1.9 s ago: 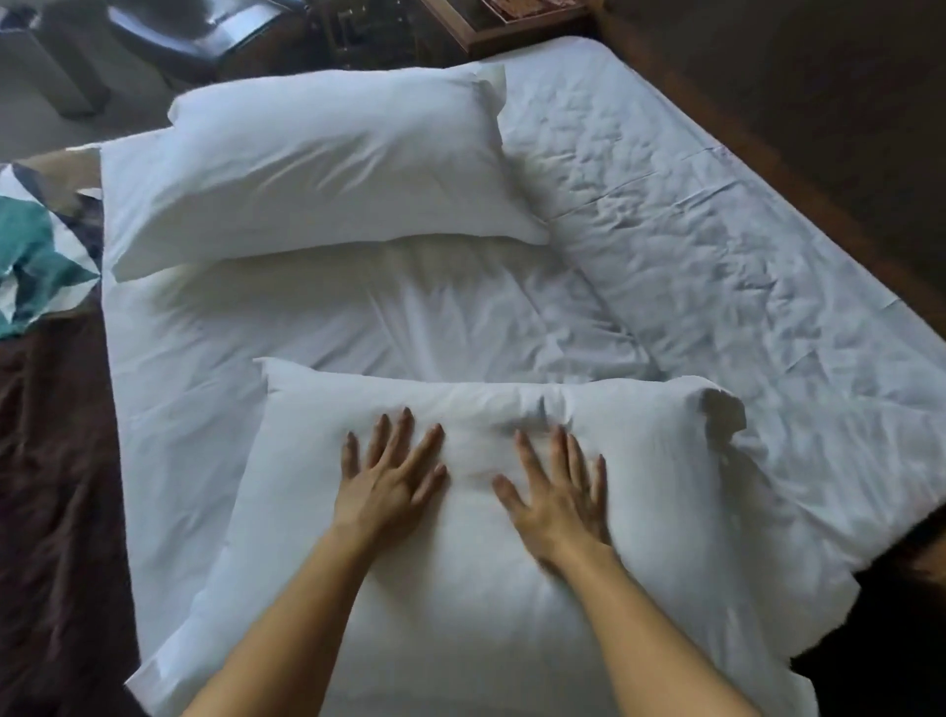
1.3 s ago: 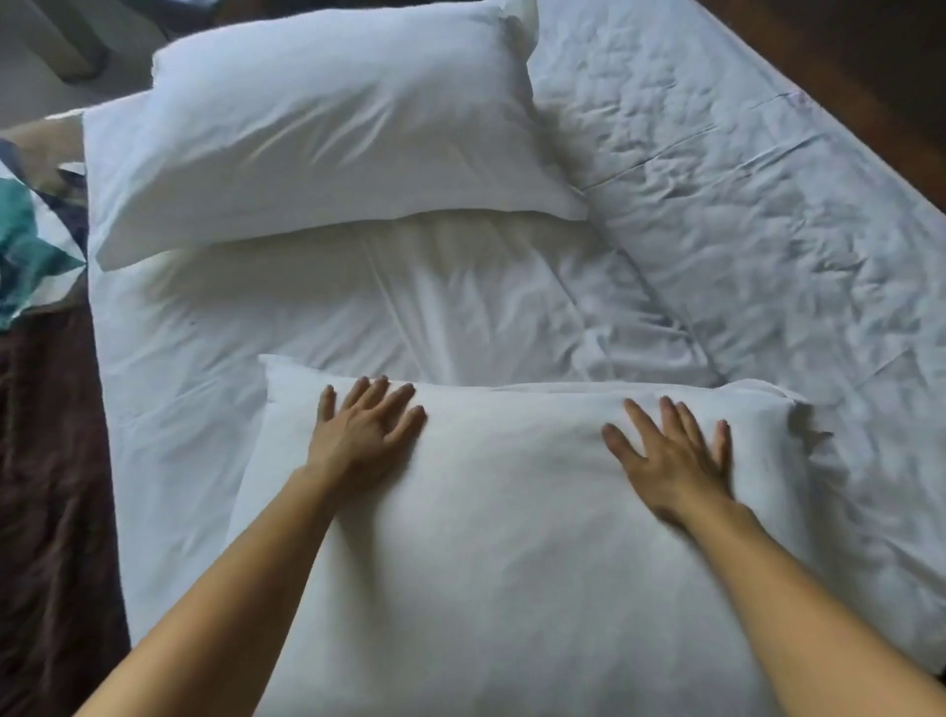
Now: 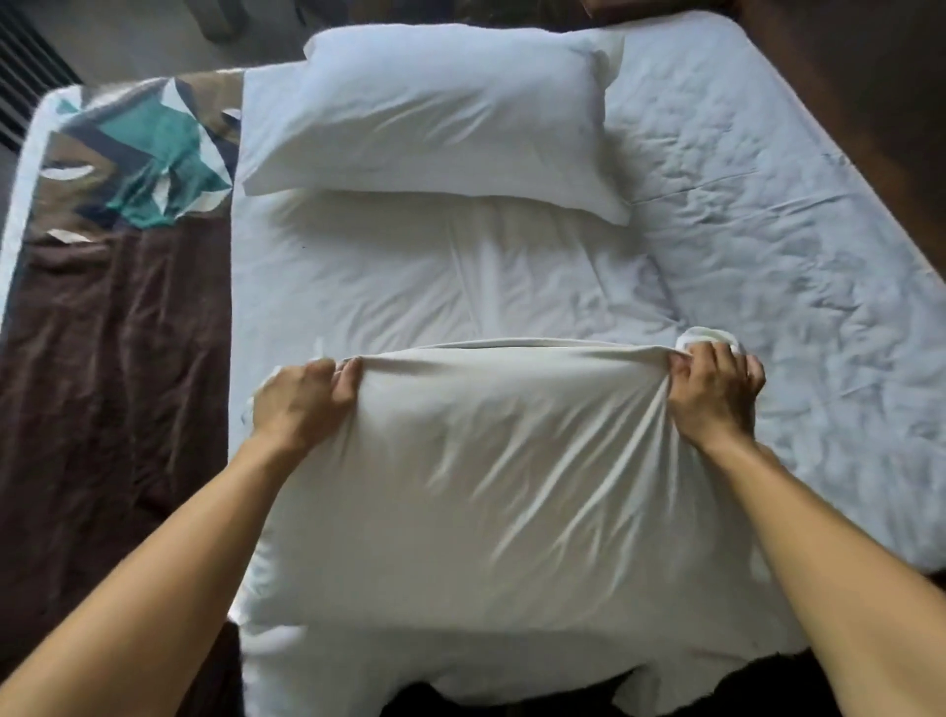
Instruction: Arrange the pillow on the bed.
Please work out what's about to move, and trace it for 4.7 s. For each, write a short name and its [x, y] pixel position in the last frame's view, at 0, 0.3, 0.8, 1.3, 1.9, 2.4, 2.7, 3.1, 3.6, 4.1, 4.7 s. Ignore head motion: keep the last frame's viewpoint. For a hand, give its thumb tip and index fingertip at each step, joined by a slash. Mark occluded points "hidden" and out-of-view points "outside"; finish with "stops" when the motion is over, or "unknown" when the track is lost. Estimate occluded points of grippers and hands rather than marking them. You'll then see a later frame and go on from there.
white pillow: [510, 495] [490, 541] [495, 513] [482, 498] [470, 532] [472, 521] [481, 503] [485, 507] [496, 611] outside outside
left hand: [353, 358]/[325, 386] [341, 456]/[298, 431] [330, 631]/[292, 598] [399, 655]/[385, 578] [432, 527]/[414, 477] [413, 420]/[399, 390] [347, 395]/[335, 398] [342, 407]/[336, 408] [307, 509]/[296, 513] outside outside
right hand: [685, 355]/[693, 363] [605, 361]/[614, 356] [608, 507]/[623, 462] [574, 621]/[534, 556] [442, 517]/[441, 466] [460, 411]/[467, 377] [563, 361]/[574, 349] [577, 373]/[596, 356] [630, 465]/[661, 410] outside/[691, 691] [845, 703]/[872, 622]

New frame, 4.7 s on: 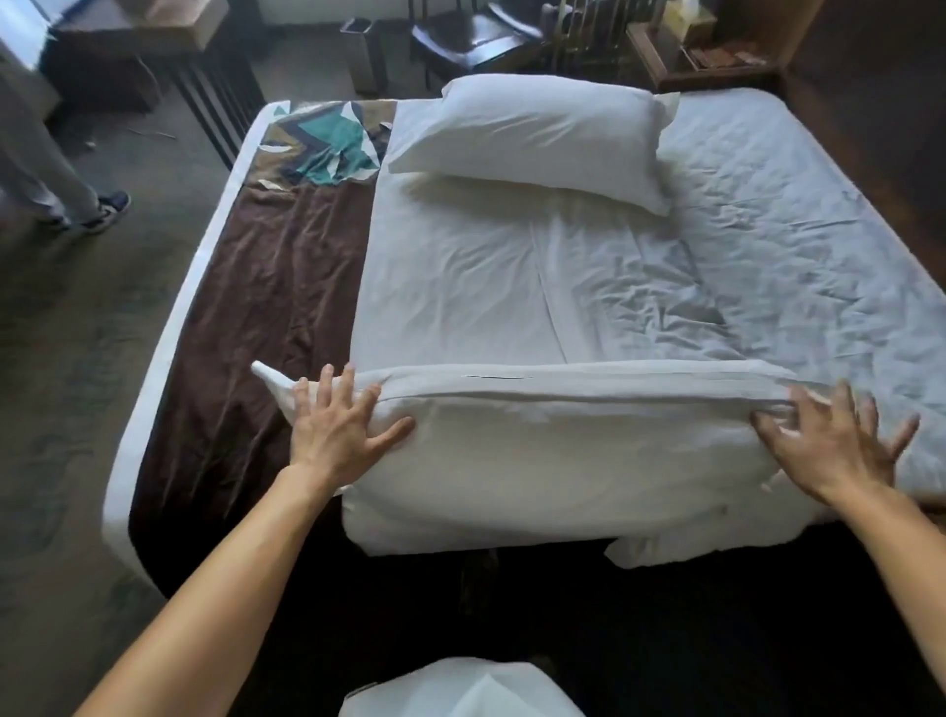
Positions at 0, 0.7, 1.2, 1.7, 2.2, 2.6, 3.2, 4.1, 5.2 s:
white pillow: [562, 451] [560, 407] [674, 361] [920, 429] outside outside outside outside outside
left hand: [407, 420]/[375, 385] [412, 326]/[409, 310] [533, 243]/[536, 216] [761, 231]/[757, 197] [893, 229]/[880, 210] outside/[939, 150] outside outside [851, 250]/[831, 234]
right hand: [758, 408]/[792, 392] [708, 352]/[719, 356] [924, 363]/[925, 373] outside outside outside outside outside [856, 237]/[850, 219]

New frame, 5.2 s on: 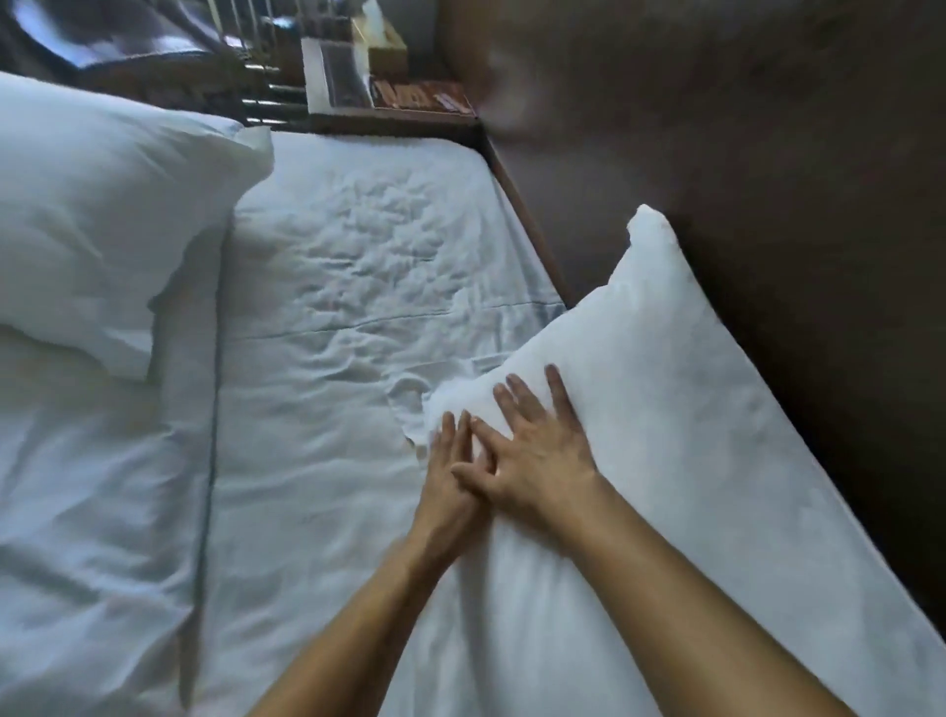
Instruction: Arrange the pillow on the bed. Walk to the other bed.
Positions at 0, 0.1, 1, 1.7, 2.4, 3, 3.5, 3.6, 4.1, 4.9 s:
white pillow: [680, 540] [695, 520] [697, 614] [695, 625] [657, 576] [640, 572] [661, 585] [661, 585] [661, 585] hidden
left hand: [492, 456]/[470, 415] [517, 457]/[488, 410] [565, 532]/[539, 462] outside outside outside unknown
right hand: [463, 464]/[475, 403] [514, 452]/[517, 390] [526, 530]/[514, 463] [905, 695]/[890, 579] outside outside unknown

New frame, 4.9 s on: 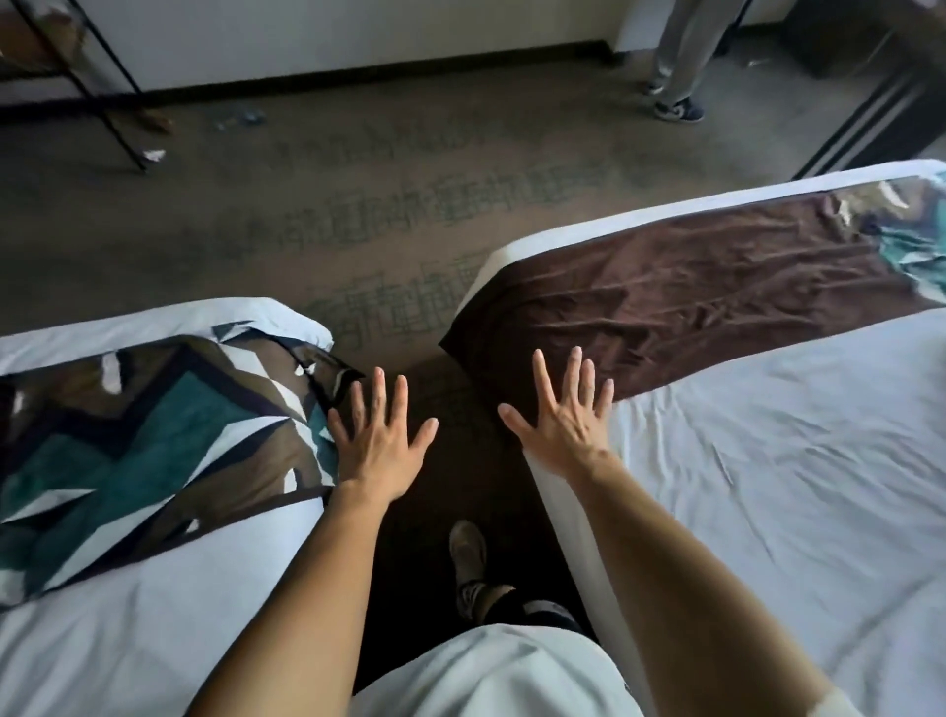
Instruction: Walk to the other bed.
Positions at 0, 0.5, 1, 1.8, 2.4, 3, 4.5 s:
left hand: [431, 420]/[396, 378] [378, 264]/[346, 239] [359, 117]/[341, 112] [477, 20]/[468, 4] [596, 8]/outside outside outside
right hand: [505, 404]/[542, 352] [448, 238]/[479, 200] [426, 104]/[462, 91] [526, 12]/[561, 8] [639, 12]/[675, 20] outside/[800, 3] outside

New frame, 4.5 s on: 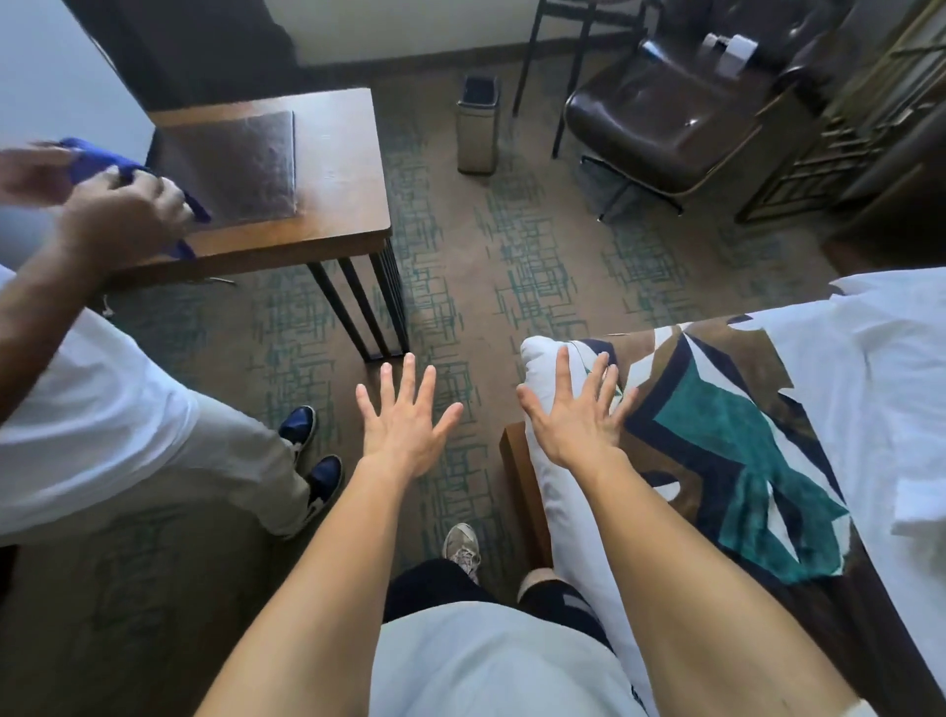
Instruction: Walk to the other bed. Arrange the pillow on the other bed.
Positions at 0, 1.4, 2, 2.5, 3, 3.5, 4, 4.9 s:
white pillow: [909, 392] [909, 392] [909, 392] [909, 392] [909, 392] [909, 392] outside [935, 449]
left hand: [456, 401]/[427, 364] [620, 124]/[618, 113] [784, 124]/[800, 119] outside outside outside outside outside
right hand: [526, 383]/[569, 346] [667, 136]/[704, 153] [815, 148]/[854, 175] outside outside outside outside outside

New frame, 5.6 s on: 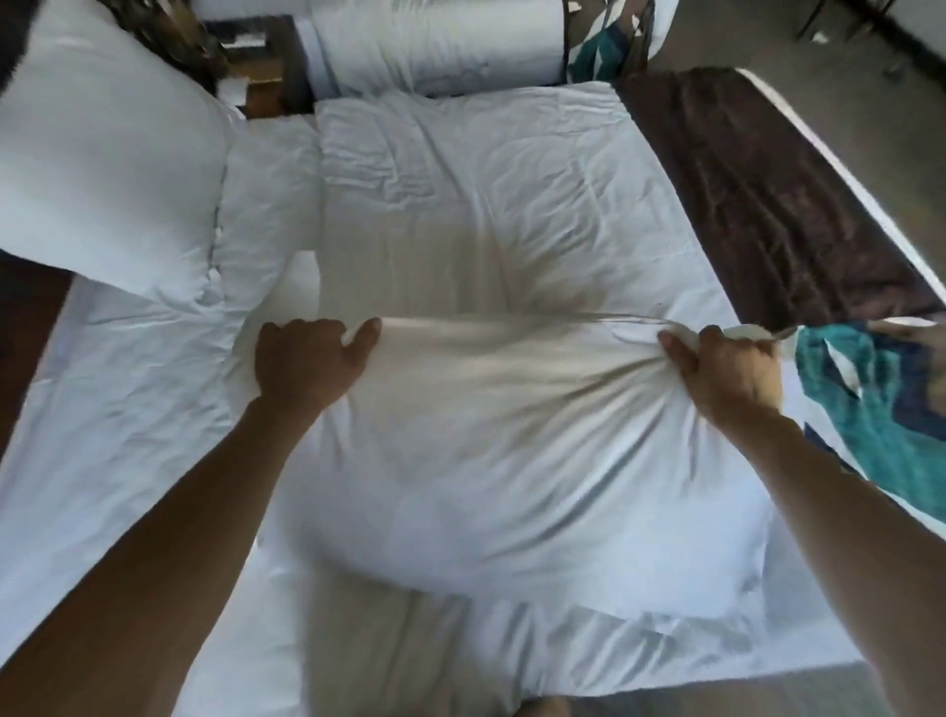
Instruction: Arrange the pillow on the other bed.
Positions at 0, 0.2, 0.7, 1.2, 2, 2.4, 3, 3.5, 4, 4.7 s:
white pillow: [517, 458] [519, 445] [533, 476] [542, 489] [493, 471] [477, 473] [489, 440] [496, 459] [493, 476] [363, 636]
left hand: [375, 325]/[333, 356] [338, 384]/[293, 425] [352, 455]/[299, 467] [262, 450]/[204, 473] [344, 441]/[322, 421] [337, 434]/[317, 405] [351, 385]/[341, 351] [324, 426]/[289, 392] [294, 460]/[285, 428] outside
right hand: [665, 334]/[710, 361] [699, 329]/[747, 354] [389, 453]/[410, 395] [639, 405]/[669, 403] [477, 419]/[494, 368] [706, 398]/[723, 361] [684, 470]/[701, 478] [684, 344]/[704, 312] [666, 325]/[698, 341] [551, 367]/[595, 358]

